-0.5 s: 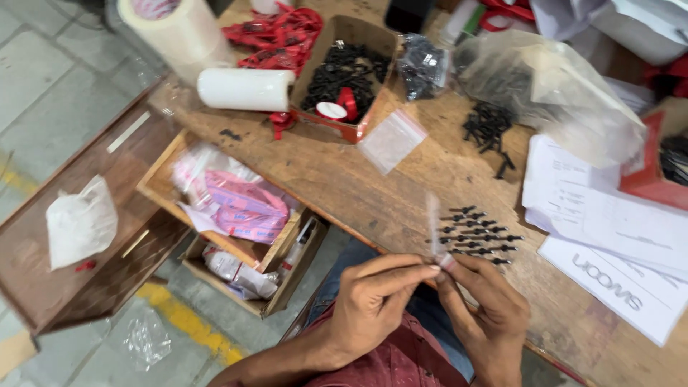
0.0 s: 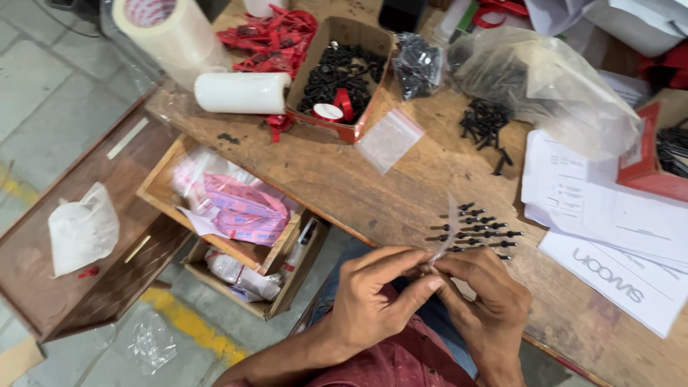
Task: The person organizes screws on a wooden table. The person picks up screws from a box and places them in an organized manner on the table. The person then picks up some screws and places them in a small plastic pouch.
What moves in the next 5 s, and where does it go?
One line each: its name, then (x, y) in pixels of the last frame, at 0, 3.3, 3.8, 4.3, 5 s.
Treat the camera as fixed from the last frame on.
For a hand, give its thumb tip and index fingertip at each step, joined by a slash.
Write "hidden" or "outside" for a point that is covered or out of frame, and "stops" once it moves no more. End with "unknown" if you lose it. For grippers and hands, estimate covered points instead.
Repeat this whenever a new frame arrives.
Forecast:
small clear zip pouch: (448, 231) hidden hidden hidden (392, 255)

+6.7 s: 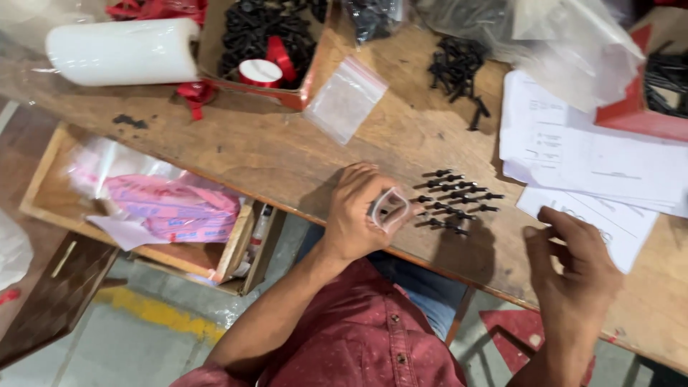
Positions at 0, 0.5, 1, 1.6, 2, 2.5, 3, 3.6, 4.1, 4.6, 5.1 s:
pair of black screws: hidden hidden hidden (465, 227) (464, 231) (506, 216) (496, 213) (422, 213) hidden hidden hidden
pair of black screws: hidden hidden hidden hidden hidden (439, 224) (439, 224) (439, 224) (439, 224) (427, 216) (421, 216)
right hand: (534, 228)/(548, 211) (504, 207)/(511, 195) (440, 217)/(447, 193) (463, 242)/(471, 225) (475, 238)/(478, 226) (522, 218)/(536, 211) (511, 217)/(527, 206) (442, 221)/(449, 205) (465, 231)/(470, 215) (430, 226)/(434, 208) (430, 226)/(437, 210)

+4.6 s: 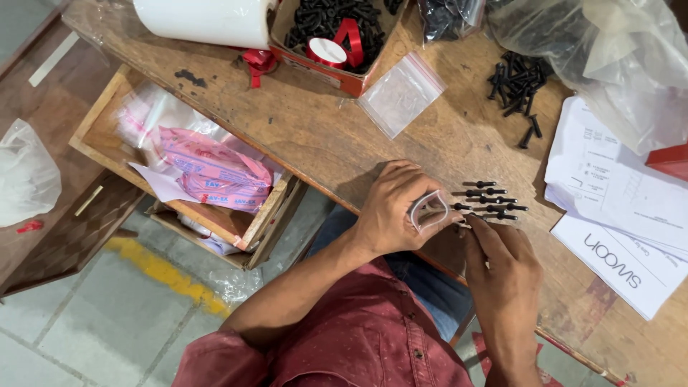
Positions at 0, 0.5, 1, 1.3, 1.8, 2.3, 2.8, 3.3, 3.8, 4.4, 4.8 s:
pair of black screws: hidden hidden (498, 227) (493, 223) (446, 212) hidden hidden hidden hidden hidden hidden
pair of black screws: hidden hidden (472, 210) (472, 210) (472, 210) (472, 210) (462, 206) (456, 223) hidden hidden hidden
pair of black screws: hidden hidden hidden hidden hidden hidden hidden hidden (505, 216) (511, 215) (440, 216)
right hand: (467, 233)/(473, 216) (476, 233)/(488, 218) (527, 245)/(539, 232) (497, 233)/(507, 217) (457, 223)/(466, 203) (493, 227)/(504, 210) (476, 222)/(473, 200) (465, 229)/(475, 206) (549, 239)/(562, 228) (518, 225)/(527, 210) (470, 228)/(481, 205)

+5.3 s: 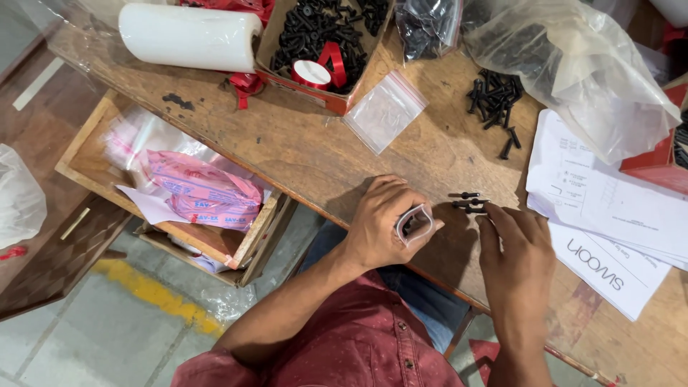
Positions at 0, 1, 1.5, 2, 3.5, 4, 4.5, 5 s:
small clear zip pouch: (414, 224) (413, 225) (414, 223) (417, 226) (420, 222) (412, 226) (436, 233) (459, 229)
pair of black screws: (461, 204) (461, 204) (495, 210) (438, 223) hidden hidden hidden hidden
pair of black screws: (464, 196) (464, 196) (464, 196) (464, 196) (419, 219) hidden hidden hidden
left hand: (440, 225)/(425, 210) (435, 222)/(422, 208) (439, 224)/(424, 209) (433, 225)/(426, 209) (437, 235)/(427, 208) (434, 256)/(420, 177) (423, 240)/(425, 239) (457, 220)/(466, 217)
right hand: (484, 219)/(489, 205) (466, 231)/(479, 208) (499, 217)/(511, 200) (452, 230)/(458, 211) (454, 223)/(438, 203) (442, 217)/(420, 207) (451, 238)/(448, 227) (487, 227)/(482, 220)

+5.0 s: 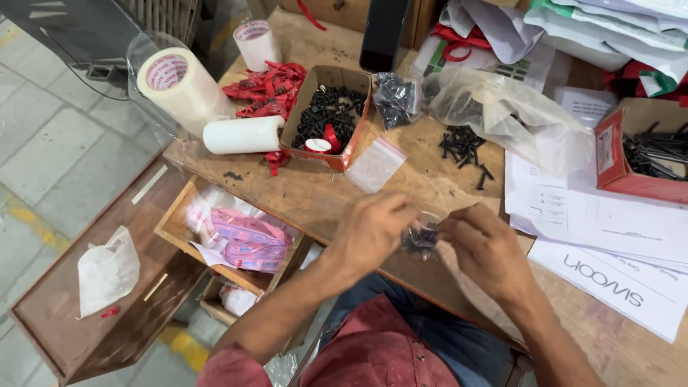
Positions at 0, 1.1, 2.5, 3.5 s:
small clear zip pouch: (420, 236) (415, 223) (421, 226) (412, 220)
left hand: (413, 228)/(418, 223) (422, 228)/(410, 192) (419, 218)/(400, 187) (424, 210)/(418, 201)
right hand: (447, 236)/(440, 229) (434, 225)/(433, 209) (435, 225)/(435, 219) (434, 223)/(435, 207)

